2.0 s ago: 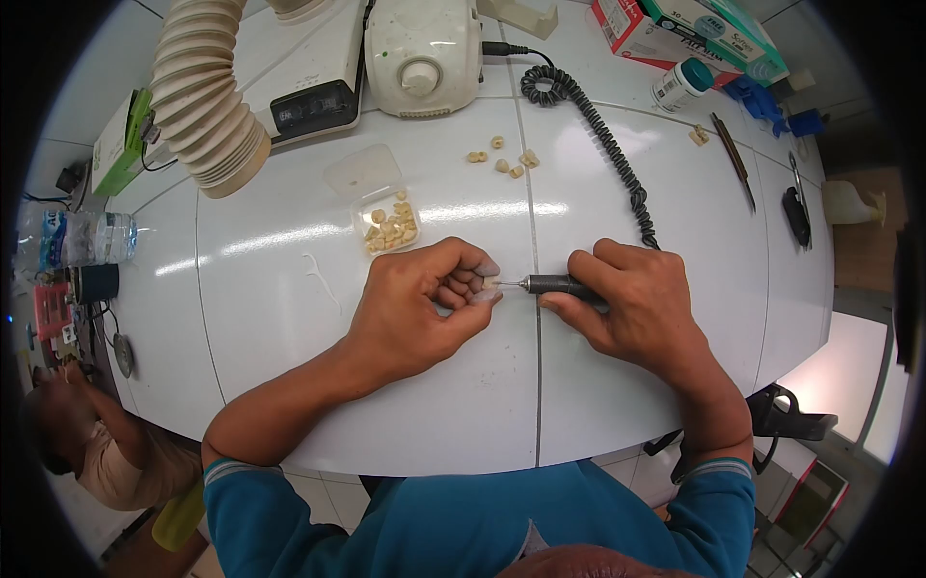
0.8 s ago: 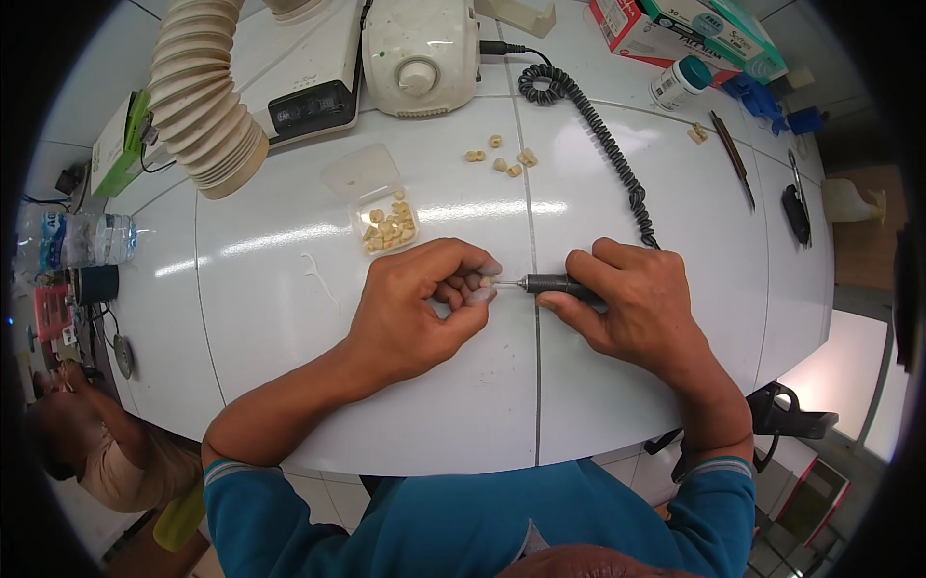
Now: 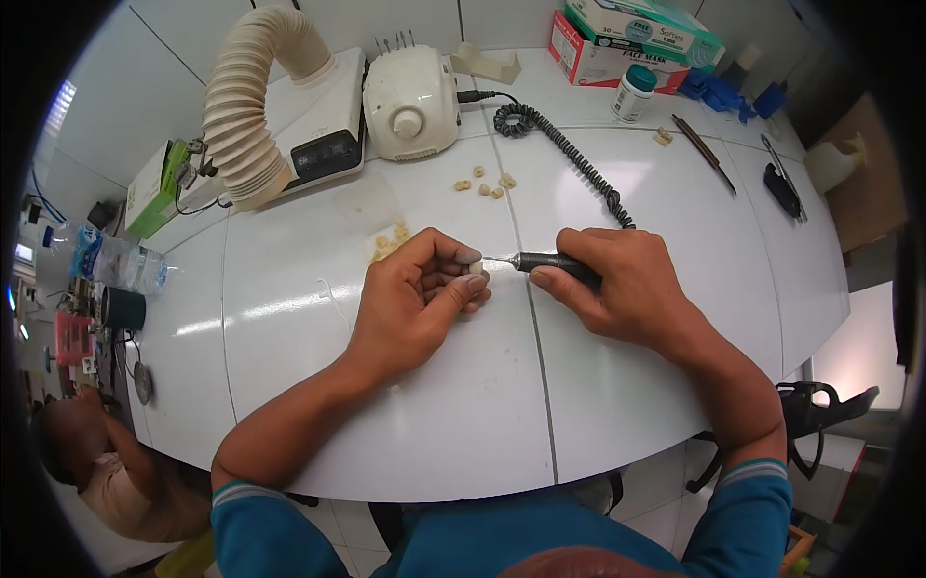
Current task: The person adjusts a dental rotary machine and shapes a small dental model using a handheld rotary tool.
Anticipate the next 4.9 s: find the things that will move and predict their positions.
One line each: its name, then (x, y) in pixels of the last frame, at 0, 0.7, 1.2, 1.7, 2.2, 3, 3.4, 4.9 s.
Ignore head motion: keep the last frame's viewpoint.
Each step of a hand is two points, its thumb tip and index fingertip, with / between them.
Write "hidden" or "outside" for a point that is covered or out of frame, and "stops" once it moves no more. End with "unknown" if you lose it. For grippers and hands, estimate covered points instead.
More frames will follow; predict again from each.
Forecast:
small ivory tooth model: (476, 267) (474, 273) (476, 267) (472, 259) (470, 255) (466, 250) (456, 245) (475, 254)
left hand: (475, 279)/(473, 264) (483, 286)/(470, 269) (480, 282)/(482, 262) (471, 269)/(469, 250) (471, 266)/(468, 248) (457, 253)/(470, 236) (455, 250)/(463, 236) (471, 266)/(473, 245)

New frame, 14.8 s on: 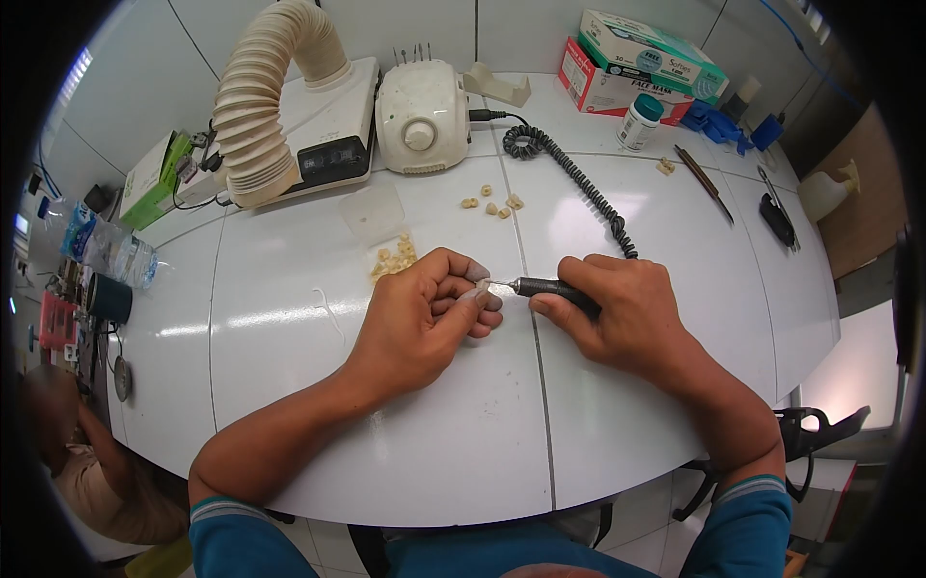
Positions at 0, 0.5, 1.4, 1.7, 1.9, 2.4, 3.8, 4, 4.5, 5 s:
small ivory tooth model: (483, 285) (483, 284) (484, 285) (484, 285) (484, 286) (484, 284) (469, 266) (470, 269) (474, 278) (479, 285)
left hand: (480, 293)/(481, 282) (481, 294)/(481, 282) (481, 294)/(481, 281) (481, 296)/(482, 280) (481, 295)/(482, 279) (482, 294)/(483, 276) (471, 272)/(474, 258) (473, 277)/(472, 258) (476, 290)/(473, 267) (481, 295)/(480, 271)

